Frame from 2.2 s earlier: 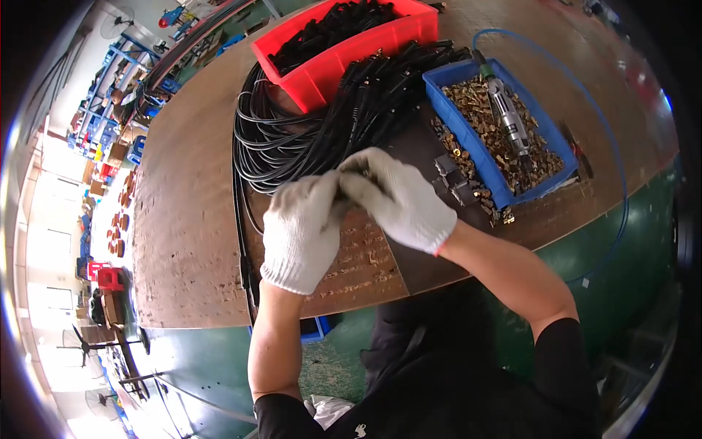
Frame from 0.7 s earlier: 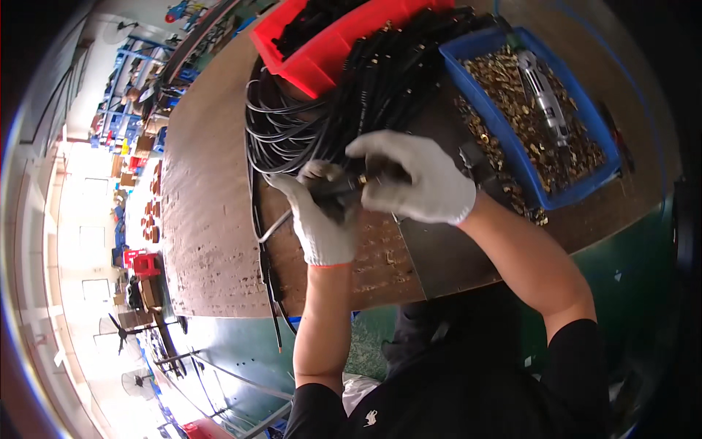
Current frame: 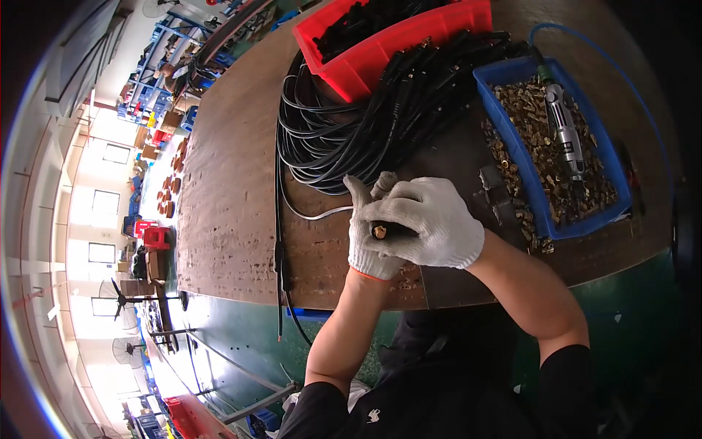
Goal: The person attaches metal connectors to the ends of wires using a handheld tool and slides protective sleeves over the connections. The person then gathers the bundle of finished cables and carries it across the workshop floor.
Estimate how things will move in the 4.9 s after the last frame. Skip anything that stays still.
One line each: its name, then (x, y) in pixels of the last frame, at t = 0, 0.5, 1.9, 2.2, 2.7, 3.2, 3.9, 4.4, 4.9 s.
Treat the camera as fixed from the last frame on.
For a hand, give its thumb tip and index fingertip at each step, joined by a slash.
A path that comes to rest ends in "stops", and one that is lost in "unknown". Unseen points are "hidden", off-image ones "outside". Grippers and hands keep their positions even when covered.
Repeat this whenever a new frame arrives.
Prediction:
black cable with sleeve: (284, 269) (284, 269) (306, 259) (331, 267) (341, 273) (307, 289) (305, 283) (300, 281) (296, 277)
small brass connector: hidden hidden hidden hidden hidden hidden hidden (466, 214) (438, 215)
left hand: (340, 184)/(384, 179) (318, 201)/(381, 181) (351, 283)/(355, 269) (347, 258)/(345, 247) (344, 264)/(344, 252) (386, 266)/(393, 253) (390, 263)/(406, 239) (386, 255)/(400, 228) (387, 251)/(400, 226)
right hand: (379, 242)/(369, 217) (391, 202)/(381, 172) (383, 240)/(381, 226) (417, 272)/(414, 260) (430, 272)/(444, 261) (577, 164)/(578, 160) (601, 154)/(596, 130) (476, 206)/(461, 193) (451, 211)/(442, 199)

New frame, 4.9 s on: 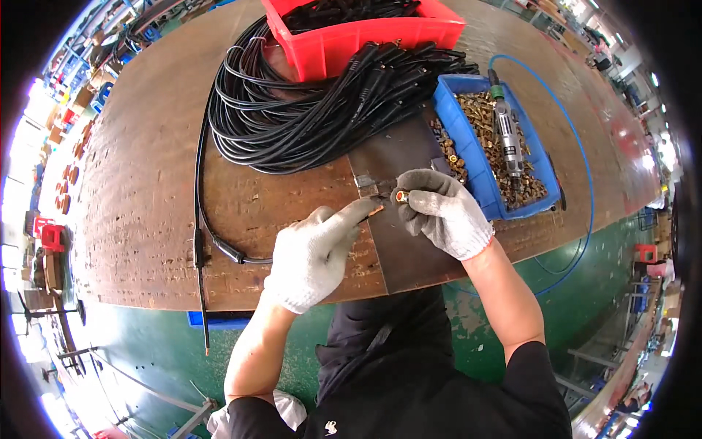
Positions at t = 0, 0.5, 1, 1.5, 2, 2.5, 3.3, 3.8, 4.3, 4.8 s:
black cable with sleeve: (259, 261) (259, 259) (260, 259) (253, 257) (255, 243) stops
silver pneumatic screwdriver: (506, 132) (506, 132) (506, 132) (506, 132) (506, 132) (506, 132) (510, 117) (503, 121) (431, 119) (387, 122)
small brass connector: (401, 196) (390, 203) (393, 205) (369, 206) (366, 193) (371, 193) (371, 191) (374, 190) (372, 191) (369, 192)
left hand: (346, 234)/(364, 206) (347, 235)/(364, 204) (343, 239)/(371, 205) (347, 221)/(350, 204) (349, 202)/(348, 195) stops
right hand: (416, 193)/(405, 182) (404, 193)/(388, 191) (407, 194)/(391, 194) (379, 199)/(371, 197) (378, 185)/(374, 176) (379, 187)/(374, 180) (509, 135)/(527, 104) (527, 85)/(501, 67) (396, 128)/(390, 100) (346, 167)/(335, 139)

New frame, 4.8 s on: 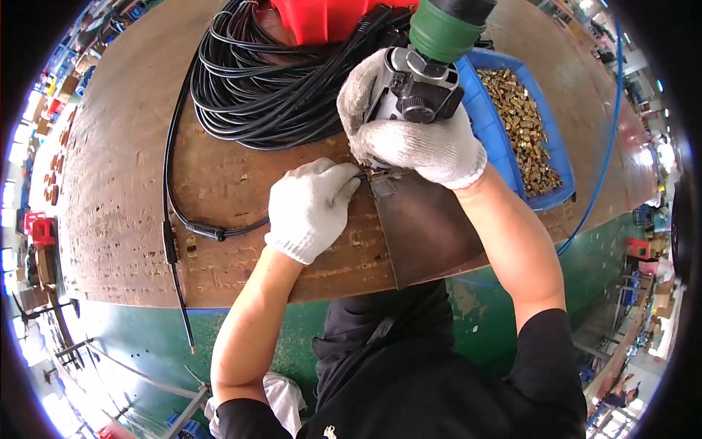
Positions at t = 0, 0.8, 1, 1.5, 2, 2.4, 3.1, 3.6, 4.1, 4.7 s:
black cable with sleeve: (247, 229) (246, 229) (248, 225) (235, 246) (244, 243) (251, 241) (303, 194) (341, 215) (375, 231) (305, 242)
silver pneumatic screwdriver: (415, 90) (413, 88) (511, 88) (538, 100) (527, 118) stops
small brass connector: (374, 171) (374, 170) (381, 166) (378, 187) (393, 186) (403, 190) (454, 117) (484, 191) (478, 212) (462, 246)
black protective sleeve: (206, 230) (206, 231) (208, 227) (199, 241) (209, 235) (215, 232) (251, 200) (291, 207) (326, 225) (361, 248)
left hand: (353, 181)/(353, 175) (351, 178)/(350, 172) (353, 173)/(353, 168) (343, 206)/(346, 191) (362, 207)/(360, 192) (379, 211)/(378, 194) (254, 222)/(249, 178) (299, 218)/(296, 183) (327, 247)/(338, 198) (364, 270)/(373, 228)
right hand: (358, 145)/(344, 108) (354, 115)/(358, 86) (442, 85)/(441, 49) (526, 79)/(533, 83) (438, 152)/(424, 138) (411, 184)/(396, 181) (467, 99)/(446, 104) (497, 192)/(484, 169) (485, 219)/(491, 196) (473, 259)/(475, 237)

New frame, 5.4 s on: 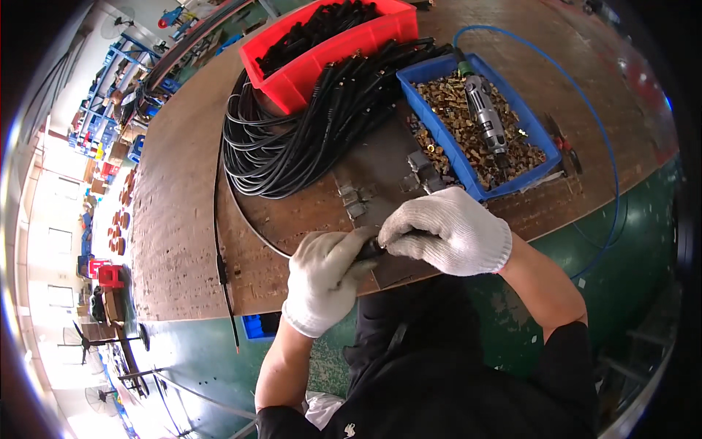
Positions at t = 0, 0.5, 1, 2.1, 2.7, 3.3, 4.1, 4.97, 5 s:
black cable with sleeve: (283, 254) (251, 246) (223, 173) (258, 228) (276, 212) hidden hidden hidden hidden
black cable with sleeve: (222, 269) (222, 269) (222, 269) (222, 269) (222, 269) (222, 270) (268, 220) (256, 234) (258, 233)
small brass connector: (381, 243) hidden hidden (330, 217) (345, 151) hidden hidden hidden hidden
black protective sleeve: (365, 250) (327, 205) hidden (323, 215) (325, 166) hidden hidden hidden hidden
left hand: (363, 266)/(366, 233) (328, 208)/(311, 161) (283, 114)/(327, 139) (269, 183)/(315, 176) (264, 221)/(322, 184) (229, 310)/(213, 302) (314, 233)/(310, 225) (332, 239)/(340, 223) (331, 238)/(340, 222)
right hand: (394, 247)/(391, 238) (337, 183)/(343, 183) (360, 112)/(348, 130) (323, 239)/(308, 204) (332, 182)/(322, 149) (355, 145)/(350, 130) (383, 203)/(376, 199) (489, 136)/(483, 130) (510, 110)/(504, 103)

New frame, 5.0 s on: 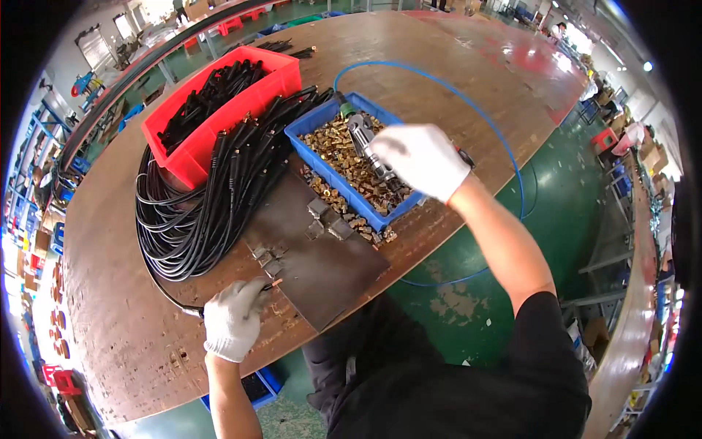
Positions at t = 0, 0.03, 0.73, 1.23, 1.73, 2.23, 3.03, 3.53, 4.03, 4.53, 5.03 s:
black cable with sleeve: (193, 312) (194, 311) (200, 315) (204, 318) (178, 317) (179, 314) stops
small brass connector: hidden hidden hidden hidden (278, 247) (278, 251) (280, 255) (274, 264) (268, 260) (273, 259) (276, 257)
left hand: (262, 299)/(266, 283) (261, 298)/(265, 282) (256, 288)/(258, 276) (257, 293)/(263, 281) (250, 287)/(252, 263) (256, 286)/(259, 256) (261, 290)/(263, 257) (263, 281)/(259, 271) (263, 273)/(261, 266) stops
right hand: (379, 166)/(374, 162) (395, 137)/(389, 131) (387, 150)/(386, 149) (379, 148)/(372, 141) (288, 237)/(278, 234) (284, 241)/(275, 242) (283, 242)/(276, 245) (279, 258)/(276, 258) (276, 250)/(272, 243) (281, 253)/(275, 248) (286, 220)/(284, 212)

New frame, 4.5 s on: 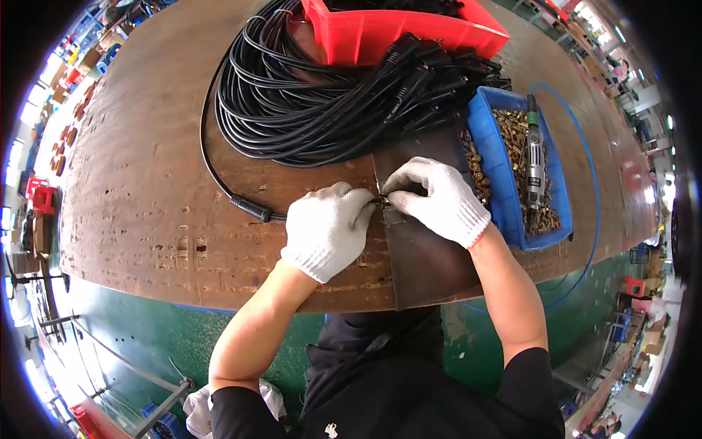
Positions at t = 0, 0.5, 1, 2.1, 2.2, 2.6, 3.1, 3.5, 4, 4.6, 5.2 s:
black cable with sleeve: (251, 207) (251, 208) (248, 208) (251, 207) (252, 207) (252, 206) (252, 207) (251, 206) (254, 206) (252, 216) (272, 206)
silver pneumatic screwdriver: (535, 159) (535, 159) (534, 145) (481, 142) (463, 143) (441, 134) (442, 149) (451, 148) (539, 158) (535, 149) (551, 163)
small brass connector: (385, 200) (390, 199) (386, 198) (388, 200) (388, 199) (387, 198) (387, 197) (388, 196) (388, 195) (393, 214) (410, 206)
left hand: (367, 208)/(366, 199) (368, 207)/(365, 199) (365, 206)/(361, 199) (365, 206)/(362, 200) (364, 206)/(362, 200) (368, 203)/(363, 198) (364, 206)/(359, 203) (364, 203)/(361, 199) (366, 201)/(363, 195) (365, 221)/(367, 207) (386, 218)/(389, 203)
right hand: (399, 199)/(393, 189) (441, 176)/(440, 164) (527, 160)/(547, 134) (422, 153)/(429, 118) (402, 176)/(408, 138) (379, 167)/(380, 132) (373, 176)/(378, 130) (376, 166)/(386, 131) (458, 131)/(453, 110) (520, 137)/(528, 142) (421, 208)/(407, 195)

